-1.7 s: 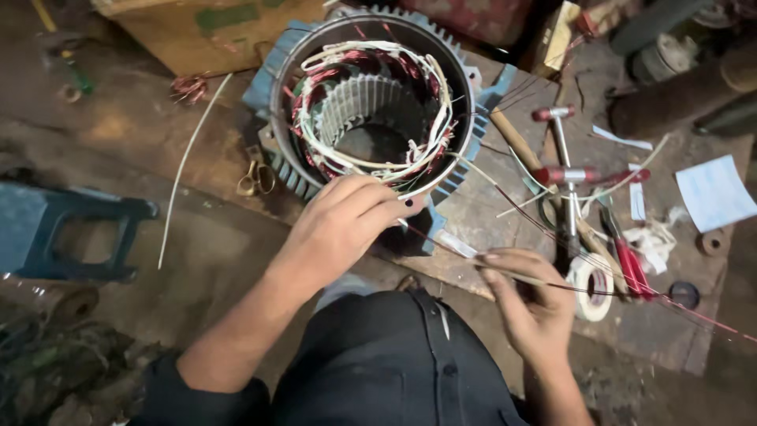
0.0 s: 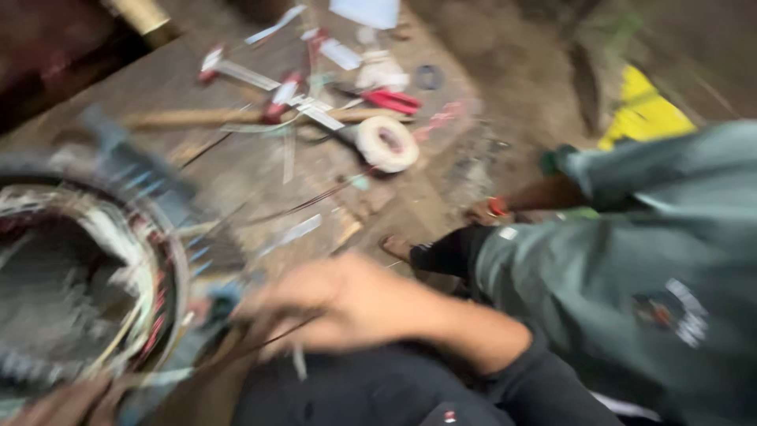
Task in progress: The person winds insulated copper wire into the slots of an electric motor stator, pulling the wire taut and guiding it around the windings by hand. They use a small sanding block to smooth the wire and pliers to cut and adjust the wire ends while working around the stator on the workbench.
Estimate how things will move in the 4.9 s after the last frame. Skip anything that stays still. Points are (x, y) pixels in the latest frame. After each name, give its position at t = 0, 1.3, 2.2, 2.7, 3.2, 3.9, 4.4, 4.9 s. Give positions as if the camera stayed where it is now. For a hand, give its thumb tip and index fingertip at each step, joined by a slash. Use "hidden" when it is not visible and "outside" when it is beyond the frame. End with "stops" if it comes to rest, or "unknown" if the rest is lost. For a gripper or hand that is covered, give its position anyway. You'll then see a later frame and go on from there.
small steel scraping blade: hidden (306, 229) hidden hidden hidden hidden outside outside
copper lead wire with white sleeve: (195, 372) outside hidden hidden outside outside outside outside
right hand: (297, 338)/(276, 310) (305, 242)/(298, 232) (299, 362)/(275, 350) (269, 352)/(232, 330) outside (259, 425)/(242, 406) (215, 425)/(218, 413) outside

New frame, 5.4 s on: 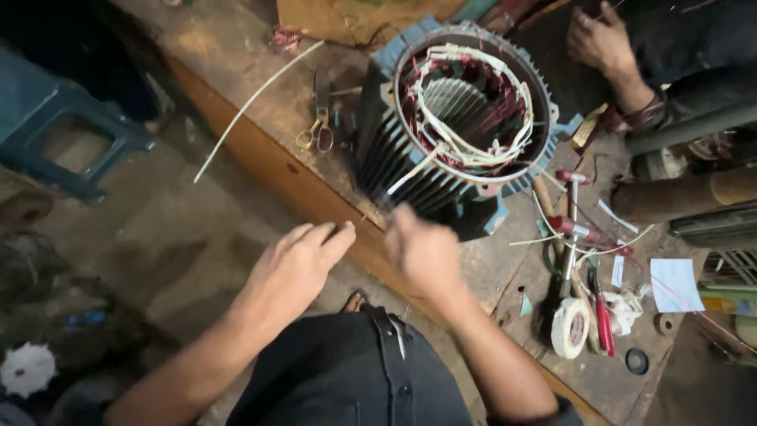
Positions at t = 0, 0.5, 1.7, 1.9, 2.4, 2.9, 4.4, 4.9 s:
small steel scraping blade: (352, 242) (343, 240) (348, 258) (364, 219) (368, 212) (346, 247) (379, 201) (375, 201)
copper lead wire with white sleeve: (390, 192) (368, 208) (377, 206) (379, 204) (377, 200) (383, 199) (378, 197) (374, 197)
left hand: (328, 255)/(349, 227) (326, 273)/(331, 253) (339, 293)/(331, 262) (338, 284)/(335, 262) (317, 272)/(334, 244) (332, 261)/(338, 254) (314, 265)/(335, 237) (319, 264)/(326, 253)
right hand: (385, 234)/(396, 231) (361, 238)/(368, 229) (367, 255)/(367, 240) (371, 254)/(377, 245) (373, 236)/(387, 237) (361, 260)/(364, 248) (381, 235)/(391, 229) (370, 239)/(376, 236)

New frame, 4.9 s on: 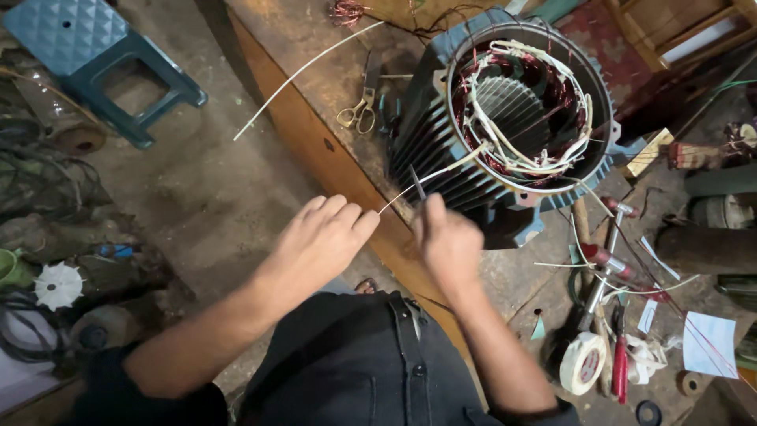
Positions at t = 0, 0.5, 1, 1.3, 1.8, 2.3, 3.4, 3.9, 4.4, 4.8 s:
small steel scraping blade: (419, 186) (432, 187) (446, 188) (456, 188) (422, 188) (383, 213) (400, 202) (462, 190) (388, 224) (448, 191)
left hand: (352, 235)/(360, 225) (352, 228)/(367, 214) (361, 247)/(370, 225) (359, 220)/(371, 212) (355, 247)/(367, 219) (356, 242)/(370, 220) (358, 243)/(375, 222) (378, 230)/(386, 225) (365, 255)/(378, 220) (385, 225)/(386, 221)
right hand: (406, 223)/(412, 221) (418, 224)/(433, 227) (393, 231)/(403, 226) (435, 224)/(443, 223) (407, 227)/(416, 224) (402, 229)/(412, 226) (404, 233)/(414, 221) (449, 220)/(452, 213) (403, 239)/(406, 226) (434, 217)/(439, 220)

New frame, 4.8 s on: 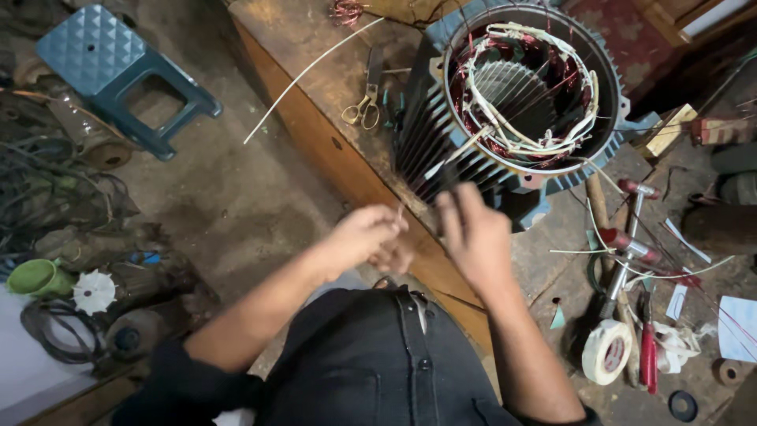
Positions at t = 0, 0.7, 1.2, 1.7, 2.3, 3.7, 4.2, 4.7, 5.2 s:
small steel scraping blade: (450, 180) (479, 181) (490, 219) (543, 251) (537, 259) (447, 199) (406, 229) (433, 215) (462, 199)
copper lead wire with white sleeve: (428, 175) (435, 180) (456, 190) (486, 190) (479, 195) (442, 189) (449, 198) (440, 185) (460, 185)
left hand: (388, 217)/(390, 213) (401, 223)/(394, 208) (422, 191)/(433, 179) (474, 217)/(485, 205) (466, 219)/(479, 209) (373, 230)/(372, 226) (388, 238)/(392, 232) (361, 224)/(384, 205) (393, 216)/(400, 214)
right hand: (437, 207)/(443, 210) (462, 203)/(459, 199) (462, 202)/(469, 199) (499, 227)/(507, 229) (500, 240)/(502, 242) (425, 225)/(439, 229) (410, 236)/(422, 233) (411, 226)/(422, 222) (447, 221)/(455, 225)

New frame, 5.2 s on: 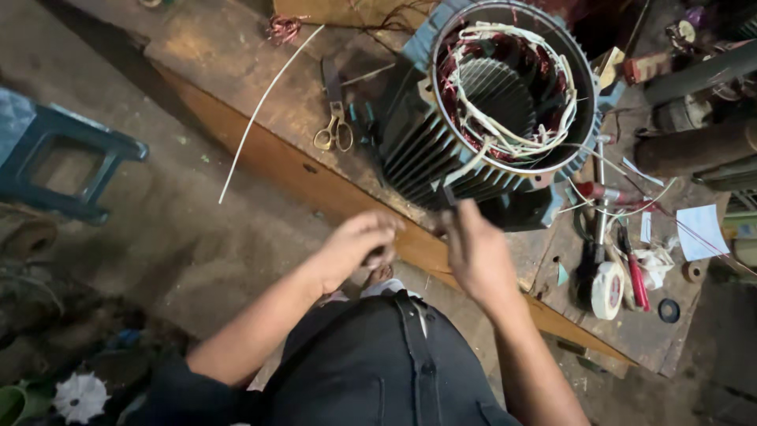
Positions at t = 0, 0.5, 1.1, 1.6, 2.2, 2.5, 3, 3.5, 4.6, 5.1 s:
small steel scraping blade: (451, 198) (390, 219) (425, 184) (414, 200) (400, 219) (390, 220) (474, 187) (401, 214) (409, 207) (421, 190)
copper lead wire with white sleeve: (444, 183) (428, 187) (428, 185) (429, 191) (426, 187) (426, 186) (422, 175) (428, 187) stops
left hand: (387, 231)/(392, 226) (369, 242)/(384, 220) (371, 237)/(376, 233) (382, 237)/(392, 228) (369, 244)/(383, 228) (370, 248)/(380, 228) (378, 217)/(382, 211) (363, 245)/(379, 230) (364, 247)/(375, 230) (369, 256)/(378, 238)
right hand: (442, 223)/(450, 224) (412, 233)/(419, 225) (411, 222)/(419, 220) (416, 239)/(420, 229) (415, 230)/(418, 220) (408, 225)/(416, 217) (457, 214)/(467, 206) (410, 229)/(419, 224) (413, 228)/(424, 226) (407, 230)/(419, 222)

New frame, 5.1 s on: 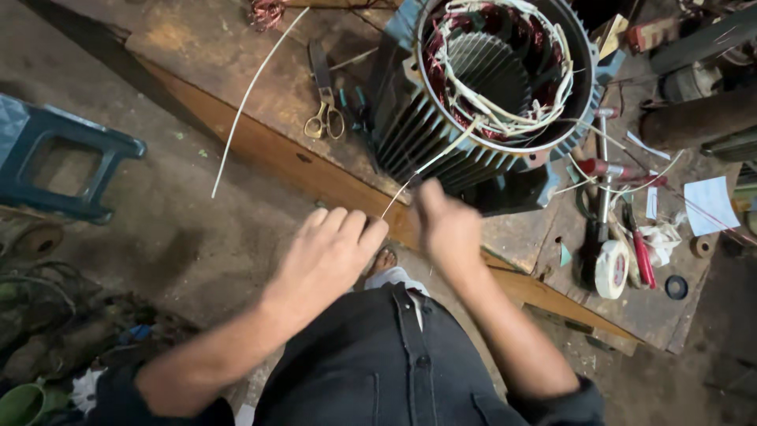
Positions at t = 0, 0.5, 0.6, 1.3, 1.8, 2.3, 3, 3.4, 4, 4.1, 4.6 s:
small steel scraping blade: (413, 175) (382, 205) (411, 174) (379, 216) (393, 190) (369, 239) (381, 196) (388, 169) (443, 185) (441, 192) (444, 183)
copper lead wire with white sleeve: (418, 172) (422, 171) (418, 170) (421, 169) (418, 167) (408, 172) (396, 175) (390, 171) (417, 148) (411, 158) (403, 146)
left hand: (361, 246)/(369, 227) (352, 235)/(365, 215) (350, 235)/(366, 215) (365, 233)/(370, 217) (351, 234)/(366, 213) (356, 248)/(355, 230) (365, 224)/(374, 229) (360, 237)/(359, 240) (403, 195)/(405, 174) (410, 193)/(410, 184) (395, 182)/(390, 170)
right hand: (400, 217)/(412, 209) (407, 218)/(418, 212) (405, 212)/(416, 211) (394, 227)/(400, 214) (402, 209)/(414, 207) (385, 237)/(394, 230) (402, 222)/(404, 209) (382, 216)/(388, 207) (445, 203)/(442, 203) (444, 208)/(442, 205) (444, 201)/(446, 198)

